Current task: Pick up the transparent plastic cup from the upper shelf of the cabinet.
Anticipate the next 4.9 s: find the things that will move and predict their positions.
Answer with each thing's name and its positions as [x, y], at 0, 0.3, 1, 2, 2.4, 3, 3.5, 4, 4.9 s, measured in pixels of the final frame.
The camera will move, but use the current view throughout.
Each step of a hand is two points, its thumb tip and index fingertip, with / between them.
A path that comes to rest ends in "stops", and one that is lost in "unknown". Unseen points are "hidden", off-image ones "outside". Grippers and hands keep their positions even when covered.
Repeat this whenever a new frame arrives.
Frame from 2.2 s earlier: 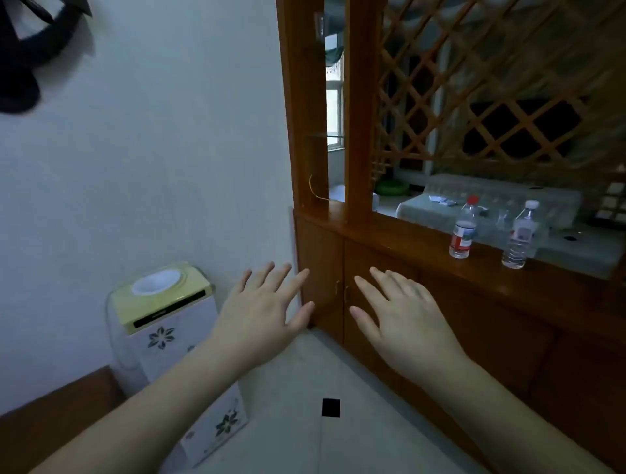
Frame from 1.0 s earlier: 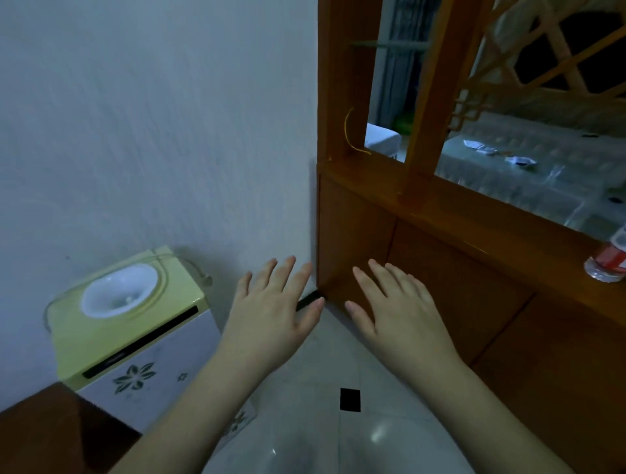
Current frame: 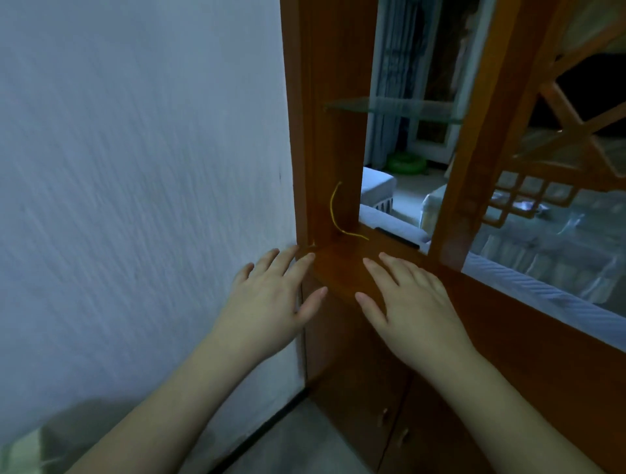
left hand: [326, 286]/[313, 247] [305, 174]/[303, 147] [364, 16]/outside outside outside outside outside outside outside
right hand: [358, 291]/[365, 254] [328, 191]/[341, 166] [365, 26]/[378, 4] outside outside outside outside outside outside

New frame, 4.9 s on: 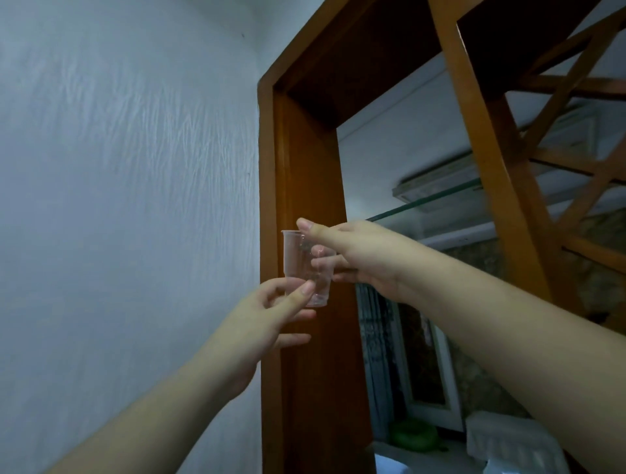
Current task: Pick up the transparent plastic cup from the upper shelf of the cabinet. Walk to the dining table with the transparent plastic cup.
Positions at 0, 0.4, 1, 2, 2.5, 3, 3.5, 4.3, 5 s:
transparent plastic cup: [308, 267] [233, 307] outside hidden hidden hidden hidden hidden hidden
left hand: [310, 283]/[310, 278] [180, 336]/[233, 320] unknown
right hand: [295, 223]/[307, 241] [216, 245]/[249, 265] unknown

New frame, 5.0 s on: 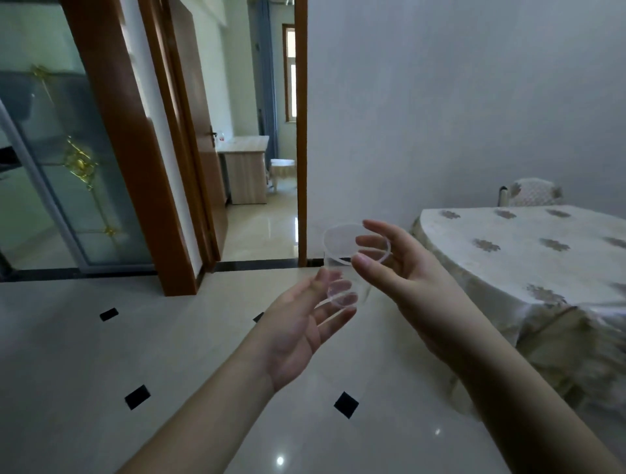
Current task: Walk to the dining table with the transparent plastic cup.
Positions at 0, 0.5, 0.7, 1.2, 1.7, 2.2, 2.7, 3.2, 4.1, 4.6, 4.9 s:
transparent plastic cup: [352, 263] [396, 204] [377, 195] [342, 164] [367, 154] [387, 141] [368, 133] [381, 137] [428, 143] [435, 147] [443, 153]
left hand: [331, 268]/[341, 272] [385, 206]/[384, 219] [372, 193]/[370, 208] [332, 168]/[339, 175] [359, 156]/[364, 165] [379, 144]/[384, 152] [362, 136]/[366, 143] [377, 140]/[380, 146] [424, 145]/[427, 151] [433, 150]/[437, 155] [443, 158]/[445, 162]
right hand: [355, 259]/[361, 218] [407, 190]/[401, 177] [383, 183]/[383, 173] [340, 151]/[347, 146] [368, 140]/[372, 139] [390, 129]/[390, 130] [368, 123]/[370, 123] [380, 127]/[384, 128] [427, 136]/[434, 136] [430, 138]/[441, 140] [437, 143]/[449, 145]

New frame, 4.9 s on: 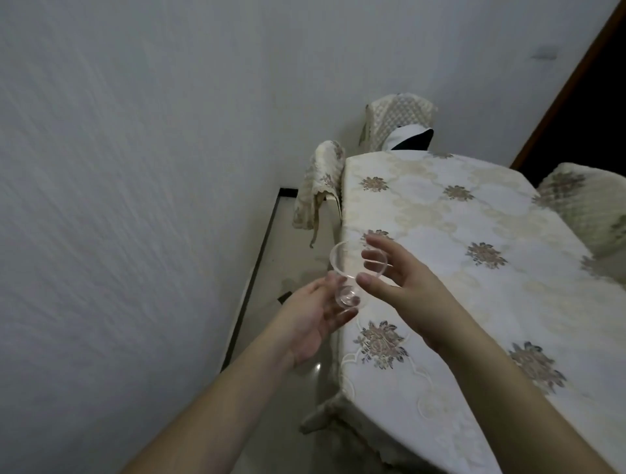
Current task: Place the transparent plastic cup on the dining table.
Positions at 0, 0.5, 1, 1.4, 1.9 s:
transparent plastic cup: [355, 272] [400, 273] [401, 282] [389, 296] [388, 298]
left hand: [339, 276]/[350, 279] [381, 273]/[386, 274] [384, 281]/[383, 283] [375, 293]/[382, 290] [372, 298]/[382, 290]
right hand: [361, 280]/[363, 237] [400, 278]/[416, 246] [401, 284]/[411, 262] [386, 299]/[399, 279] [386, 299]/[401, 282]

